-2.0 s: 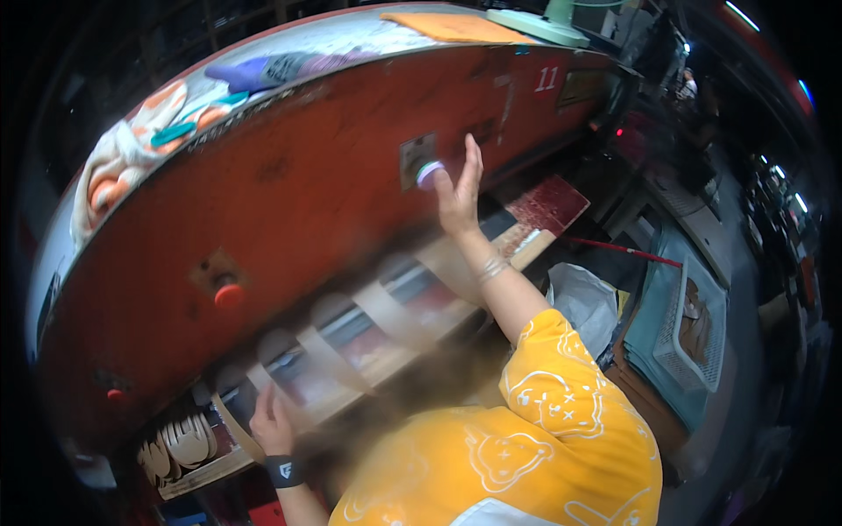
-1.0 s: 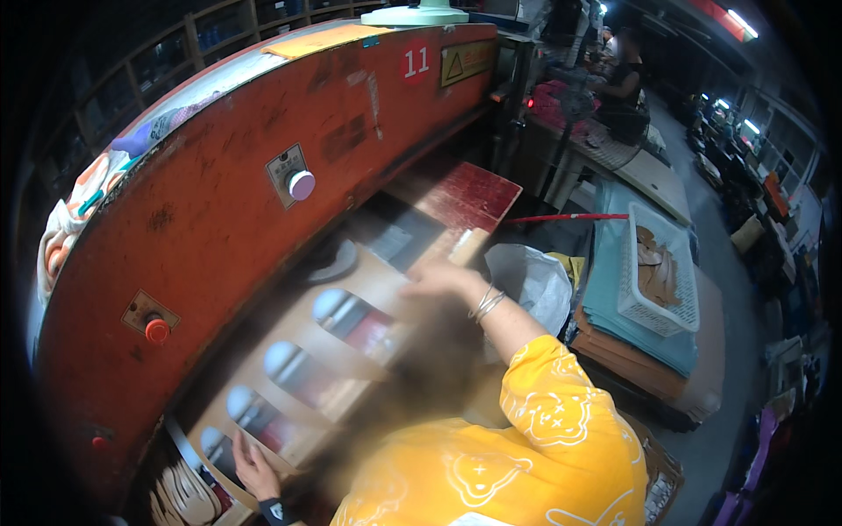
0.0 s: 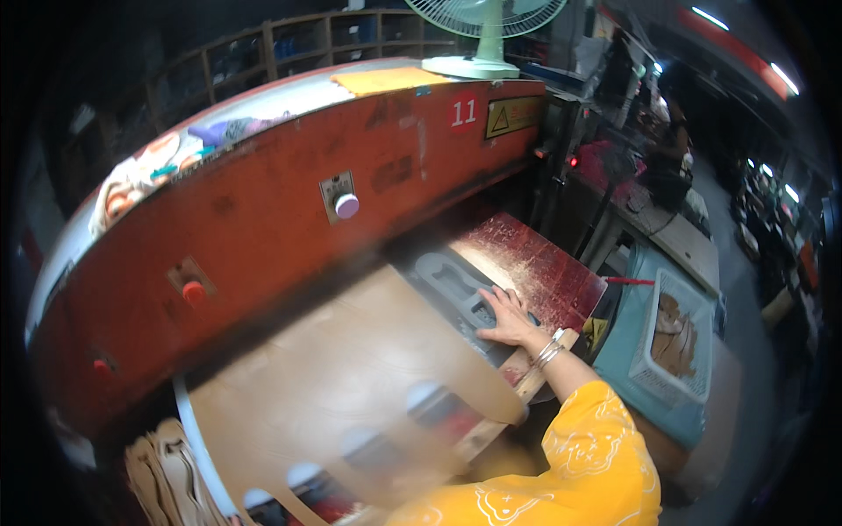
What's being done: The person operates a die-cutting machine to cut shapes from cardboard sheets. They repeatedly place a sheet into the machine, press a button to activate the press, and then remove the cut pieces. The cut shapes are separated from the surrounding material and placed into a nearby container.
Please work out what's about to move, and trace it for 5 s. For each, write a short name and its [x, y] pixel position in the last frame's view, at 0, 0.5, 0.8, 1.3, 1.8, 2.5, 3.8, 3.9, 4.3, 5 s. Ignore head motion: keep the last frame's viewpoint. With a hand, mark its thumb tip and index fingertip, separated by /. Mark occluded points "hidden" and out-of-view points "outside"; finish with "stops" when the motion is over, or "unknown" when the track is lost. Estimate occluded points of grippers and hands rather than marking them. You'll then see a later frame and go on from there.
gray sole-shaped cutting die: [463, 296] [478, 304] stops
brown sheet with cut-out holes: [335, 388] [349, 421] [344, 419] [342, 422] [342, 418] [365, 440] [360, 443] [358, 445] [346, 446] [337, 440]
brown sole-shaped cut pieces: hidden [405, 384] [405, 384] [405, 382] [408, 381] [288, 334] [155, 372] [149, 370] [121, 360] [65, 330]
left hand: outside/[238, 519] outside [340, 480]/[331, 465] [440, 402]/[457, 377] [457, 398]/[467, 378] [243, 285]/[246, 289] [92, 355]/[87, 334] [113, 404]/[102, 370] [347, 506]/[321, 480] unknown
right hand: [485, 330]/[489, 287] [516, 411]/[511, 409] [484, 396]/[473, 396] [494, 389]/[494, 401] [494, 385]/[495, 395] [504, 398]/[509, 399] [438, 430]/[442, 426] [418, 433]/[424, 429] [343, 473]/[353, 477] [376, 485]/[347, 468]

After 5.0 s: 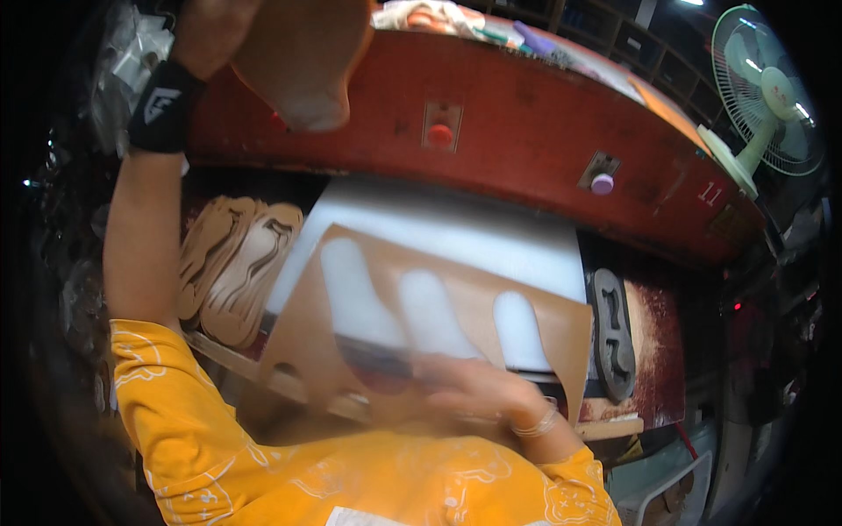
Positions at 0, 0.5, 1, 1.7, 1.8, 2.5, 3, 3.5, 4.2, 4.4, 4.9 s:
brown sheet with cut-out holes: [414, 335] [436, 292] [436, 292] [436, 292] [436, 292] [436, 292] [436, 292] [436, 292] [498, 307] [515, 345] outside
brown sole-shaped cut pieces: [303, 55] [506, 254] [509, 233] [529, 291] [519, 268] [540, 295] [271, 159] [236, 192] hidden hidden hidden
brown curved inner offcuts: hidden hidden hidden [533, 339] [555, 347] hidden hidden hidden [654, 515] stops
left hand: outside [448, 111]/[559, 151] [479, 252]/[489, 246] [511, 315]/[517, 319] [500, 295]/[507, 307] [503, 319]/[512, 316] [233, 147]/[244, 157] [286, 200]/[275, 174] [404, 148]/[410, 146] [473, 145]/[476, 154] unknown
right hand: [442, 392]/[431, 361] [528, 288]/[465, 256] [577, 257]/[548, 255] [592, 354]/[573, 337] [612, 363]/[595, 347] [592, 330]/[592, 286] [536, 254]/[534, 233] [609, 339]/[620, 324] [566, 402]/[564, 416] [546, 460]/[534, 474] unknown

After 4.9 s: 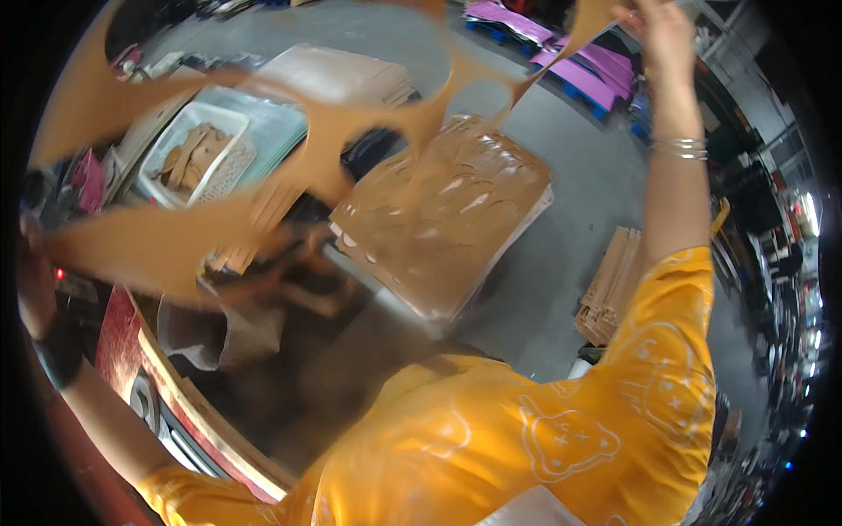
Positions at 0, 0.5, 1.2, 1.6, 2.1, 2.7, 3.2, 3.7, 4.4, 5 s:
brown sheet with cut-out holes: [316, 145] [422, 187] [466, 201] stops
plain brown sheet: [621, 283] [621, 283] [621, 283] [647, 314] [671, 292] [670, 304] [657, 312] [671, 318] [711, 309] [786, 284]
right hand: outside/[623, 2] [547, 262]/[541, 242] [617, 326]/[610, 329] [614, 334]/[606, 334] [700, 307]/[699, 310] [646, 319]/[640, 320] [629, 321]/[619, 318] [647, 311]/[643, 309] [720, 326]/[715, 324] [788, 306]/[788, 301]

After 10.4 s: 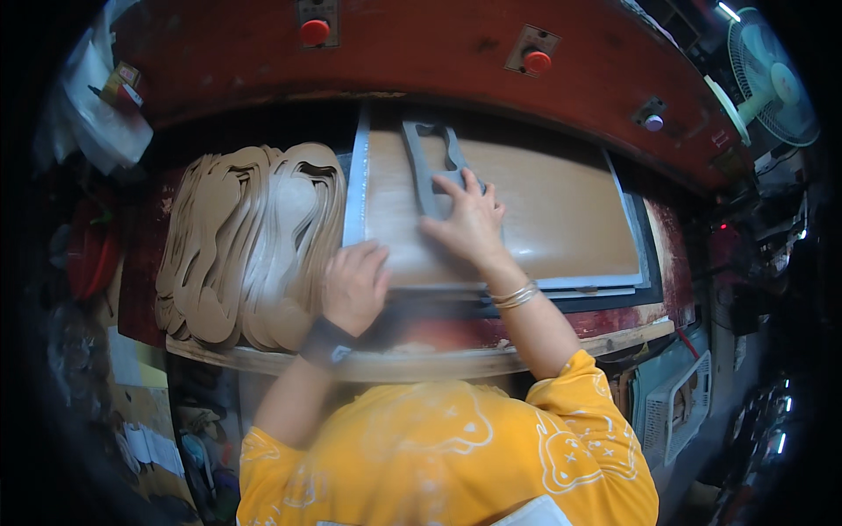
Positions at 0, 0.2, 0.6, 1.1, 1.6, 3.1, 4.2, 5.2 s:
gray sole-shaped cutting die: [442, 181] [439, 184] [404, 180] [392, 215] [392, 215] [383, 299] [449, 335] [443, 316]
white cutting board with dark mat: [489, 217] [489, 217] [489, 217] [489, 217] [469, 238] [474, 290] [475, 319] [466, 320]
left hand: [386, 274]/[383, 252] [387, 286]/[382, 260] [390, 285]/[382, 262] [385, 291]/[381, 271] [384, 316]/[383, 311] [417, 422]/[403, 427] [409, 428]/[402, 431] [402, 416]/[389, 424]
right hand: [435, 227]/[445, 181] [434, 235]/[438, 185] [395, 226]/[401, 181] [453, 207]/[465, 171] [671, 151]/[687, 161] [370, 337]/[372, 270] [675, 229]/[698, 230] [503, 416]/[504, 397]

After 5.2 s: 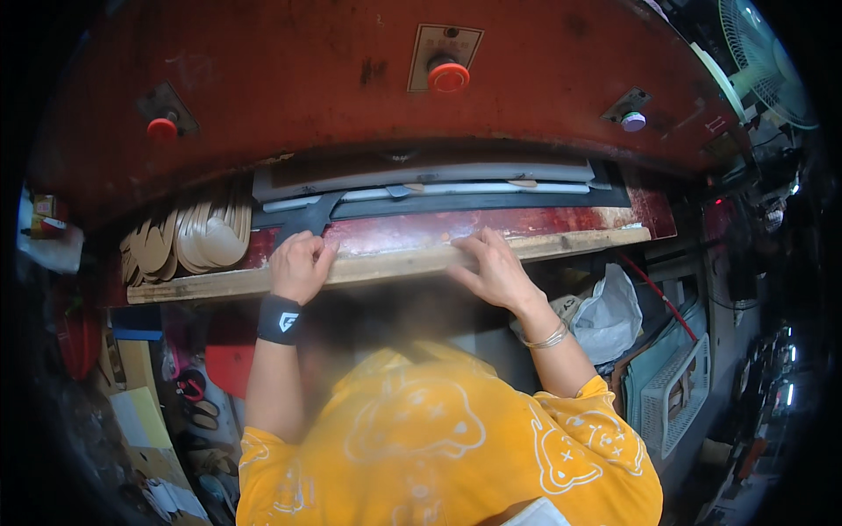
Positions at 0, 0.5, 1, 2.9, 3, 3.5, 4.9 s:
gray sole-shaped cutting die: [394, 131] [392, 124] [470, 111] [462, 143] [462, 143] [496, 119] hidden
white cutting board with dark mat: [428, 187] [430, 159] [425, 154] [427, 184] [427, 183] [429, 171] [500, 223]
left hand: [335, 246]/[318, 260] [346, 263]/[322, 273] [344, 269]/[324, 273] [334, 260]/[318, 272] [335, 262]/[318, 274] [338, 270]/[318, 279] [352, 295]/[339, 309]
right hand: [458, 270]/[460, 245] [375, 160]/[392, 104] [463, 158]/[467, 116] [487, 195]/[506, 165] [481, 172]/[507, 132] [500, 161]/[502, 125] [508, 295]/[509, 281]

